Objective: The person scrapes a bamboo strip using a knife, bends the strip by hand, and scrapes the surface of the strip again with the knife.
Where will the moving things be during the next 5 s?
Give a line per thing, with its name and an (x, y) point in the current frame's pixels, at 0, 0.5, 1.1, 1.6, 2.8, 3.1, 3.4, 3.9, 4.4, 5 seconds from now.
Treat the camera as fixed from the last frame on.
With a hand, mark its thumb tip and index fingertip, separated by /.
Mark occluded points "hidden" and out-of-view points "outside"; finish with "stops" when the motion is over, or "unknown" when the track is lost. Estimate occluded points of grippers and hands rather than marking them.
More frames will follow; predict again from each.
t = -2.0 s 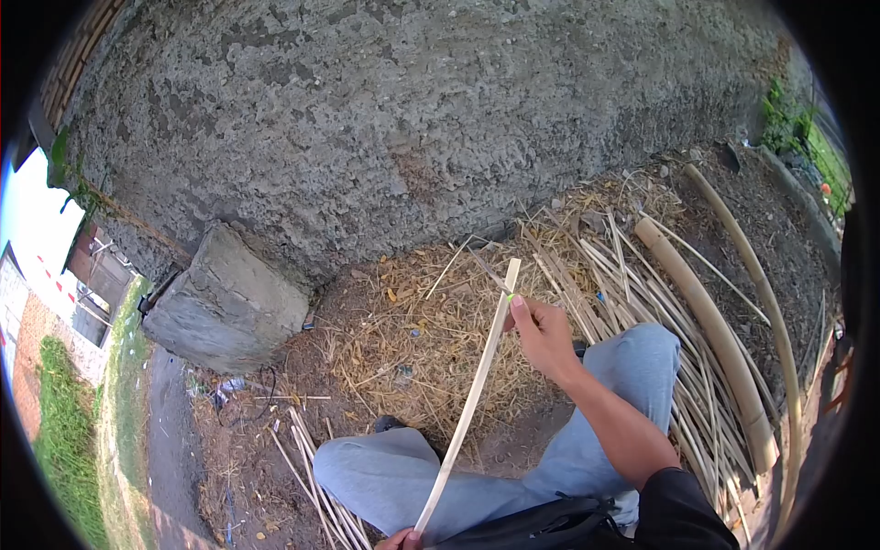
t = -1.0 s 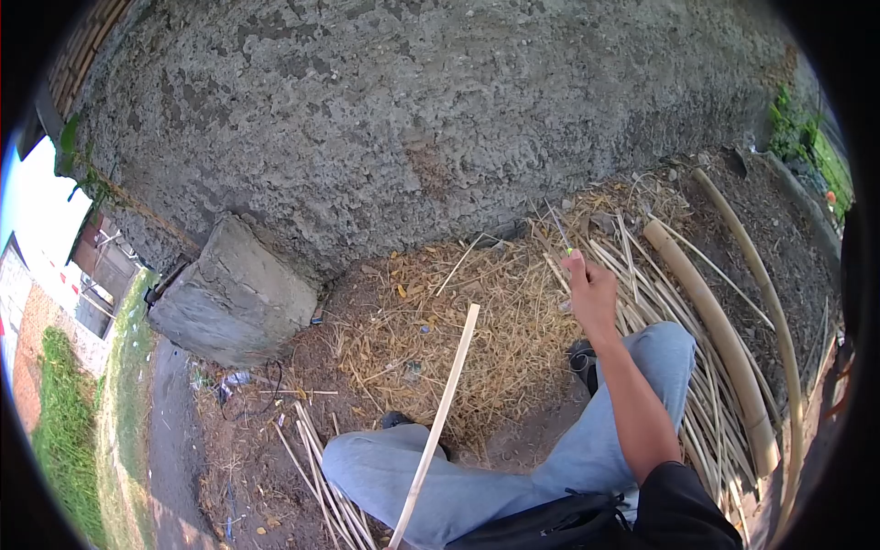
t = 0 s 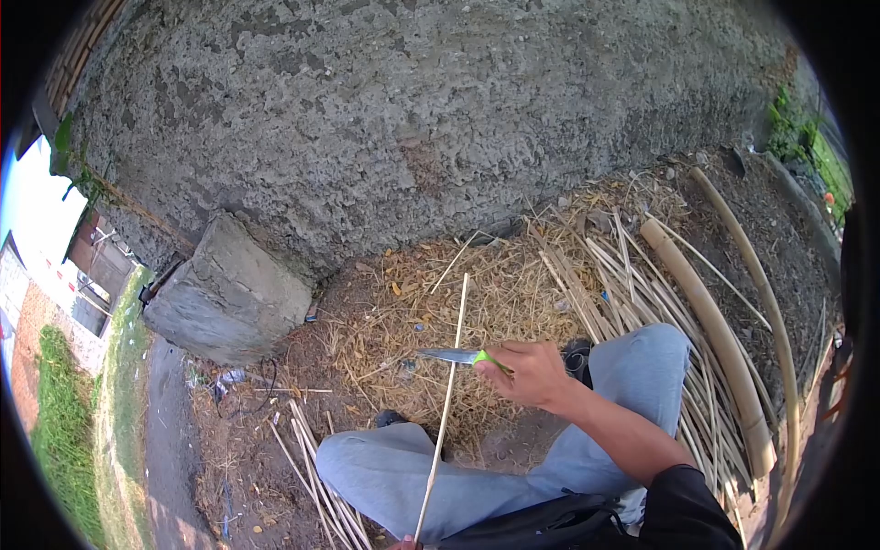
long thin bamboo strip: (445, 412) (450, 420) (444, 415) (452, 420) (421, 346) (450, 361) (442, 368) (443, 364) (454, 391) (443, 416)
green-handled knife: (476, 357) (488, 327) (476, 343) (489, 304) (512, 292) (480, 346) (476, 359) (468, 379) (506, 312) (532, 272)
left hand: (416, 542)/outside (412, 546)/outside (419, 542)/(418, 549) (416, 546)/outside (399, 452)/(396, 447) (420, 451)/(411, 441) (423, 455)/(414, 444) (426, 467)/(424, 455) (423, 517)/(431, 513) (416, 531)/(430, 533)
right hand: (480, 371)/(488, 356) (491, 341)/(499, 333) (479, 354)/(489, 345) (488, 315)/(500, 310) (520, 298)/(510, 308) (486, 353)/(487, 353) (480, 368)/(483, 362) (470, 388)/(478, 377) (507, 326)/(517, 322) (530, 284)/(537, 299)

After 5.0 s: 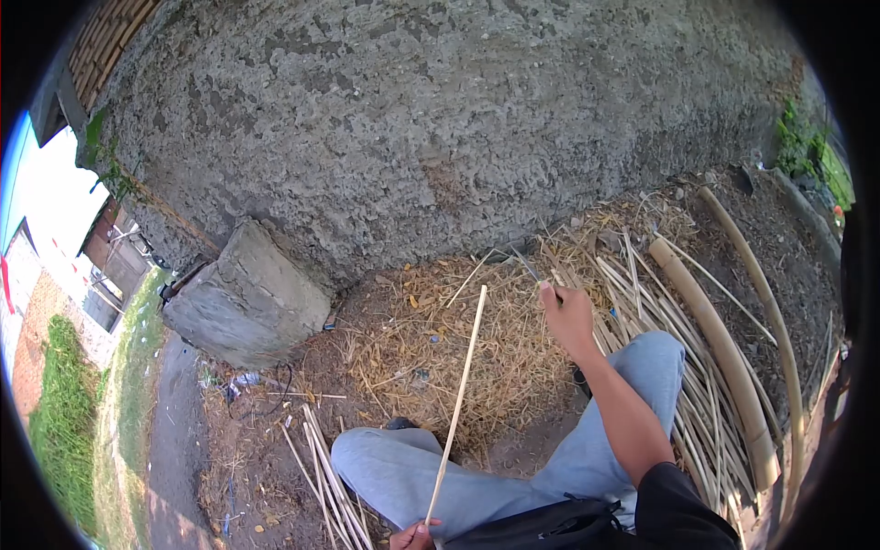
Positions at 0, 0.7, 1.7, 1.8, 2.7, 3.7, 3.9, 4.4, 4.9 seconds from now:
green-handled knife: (540, 282) (511, 310) (500, 337) (501, 336) (497, 344) (487, 353) (468, 394) (492, 353) (523, 286)
left hand: (423, 525)/(436, 528) (427, 529)/(432, 542) (423, 536)/(429, 546) (425, 536)/(430, 547) (439, 525)/(450, 538) (428, 514)/(444, 529) (433, 508)/(445, 524) (434, 522)/(440, 533) (425, 529)/(435, 543)
right hand: (538, 293)/(545, 307) (510, 325)/(520, 325) (504, 344)/(514, 354) (504, 344)/(514, 353) (499, 359)/(508, 356) (493, 358)/(498, 360) (471, 402)/(479, 399) (498, 344)/(505, 342) (529, 289)/(538, 309)

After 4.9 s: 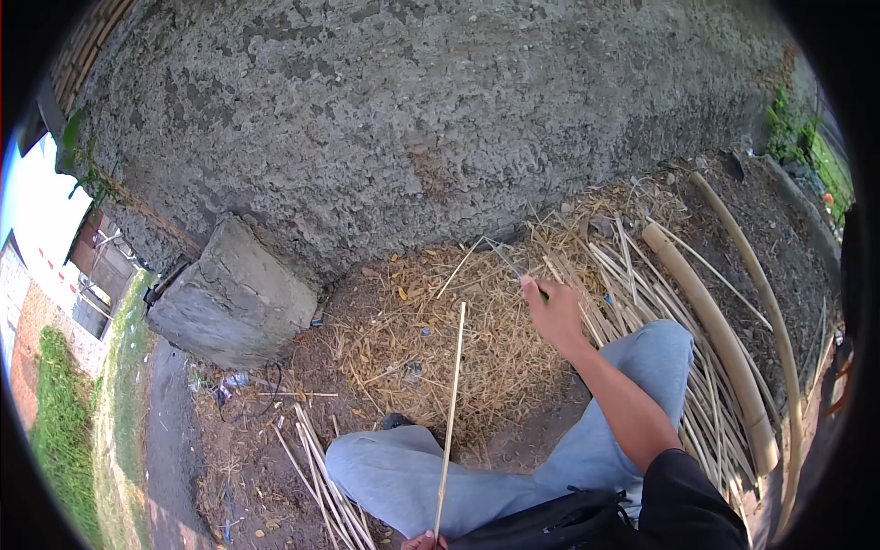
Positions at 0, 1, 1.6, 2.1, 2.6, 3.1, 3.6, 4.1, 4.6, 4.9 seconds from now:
long thin bamboo strip: (451, 421) (458, 404) (454, 412) (471, 405) (457, 409) (459, 411) (460, 414) (460, 414) (463, 415) (449, 414)
green-handled knife: (521, 276) (483, 363) (489, 332) (491, 335) (485, 360) (495, 319) (503, 337) (503, 328) (514, 295) (526, 298)
left hand: (430, 534)/(442, 548) (438, 519)/(452, 526) (432, 527)/(446, 532) (434, 532)/(445, 542) (435, 525)/(449, 534) (436, 528)/(440, 523) stops
right hand: (528, 279)/(538, 300) (483, 376)/(495, 368) (489, 343)/(502, 341) (498, 334)/(510, 333) (488, 368)/(500, 361) (497, 327)/(510, 330) (504, 347)/(515, 348) (501, 343)/(514, 341) (511, 302)/(524, 310) (529, 301)/(522, 324)

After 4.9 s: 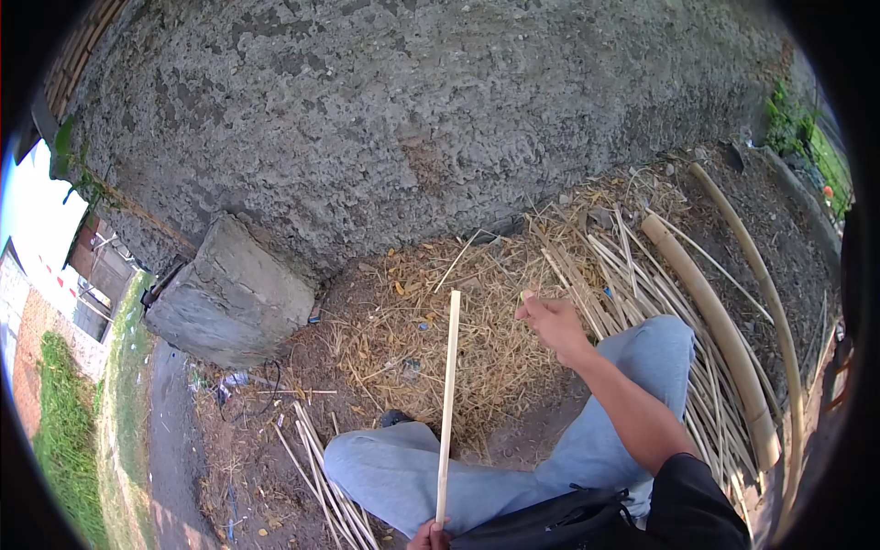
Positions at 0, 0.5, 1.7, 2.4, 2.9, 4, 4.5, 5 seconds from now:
long thin bamboo strip: (447, 412) (468, 410) (463, 425) (442, 420) (445, 429) (459, 438) (446, 433) (454, 440)
green-handled knife: (524, 293) (477, 368) (516, 291) (474, 370) (480, 348) (491, 327) (471, 348) (520, 295)
left hand: (435, 526)/(438, 519) (440, 522)/(458, 526) (418, 549)/outside (429, 529)/(440, 540) (431, 537)/(439, 549) (432, 548)/outside (424, 544)/outside outside
right hand: (527, 296)/(520, 320) (480, 378)/(489, 369) (517, 297)/(527, 314) (476, 381)/(484, 375) (479, 358)/(491, 356) (493, 333)/(509, 341) (474, 354)/(489, 357) (519, 303)/(529, 319)

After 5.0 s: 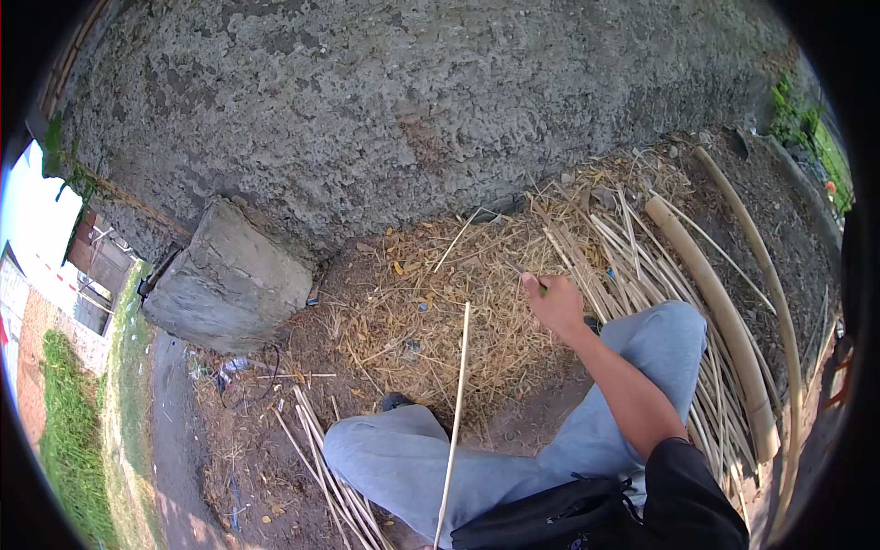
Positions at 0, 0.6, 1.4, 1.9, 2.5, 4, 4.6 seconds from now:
long thin bamboo strip: (455, 426) (400, 382) (496, 243) (469, 260) (444, 280) (465, 269) (473, 265)
green-handled knife: (524, 276) (535, 266) (677, 210) (700, 215) (685, 226) (681, 222) (682, 220)
left hand: (426, 548)/outside (360, 474)/(358, 468) (394, 285)/(345, 263) (304, 297)/(313, 286) (312, 309)/(322, 306) (320, 307)/(323, 315) (317, 307)/(321, 315)
right hand: (522, 285)/(532, 301) (518, 288)/(517, 297) (656, 206)/(646, 202) (687, 209)/(676, 204) (677, 213)/(666, 211) (668, 211)/(658, 207) (665, 211)/(655, 212)

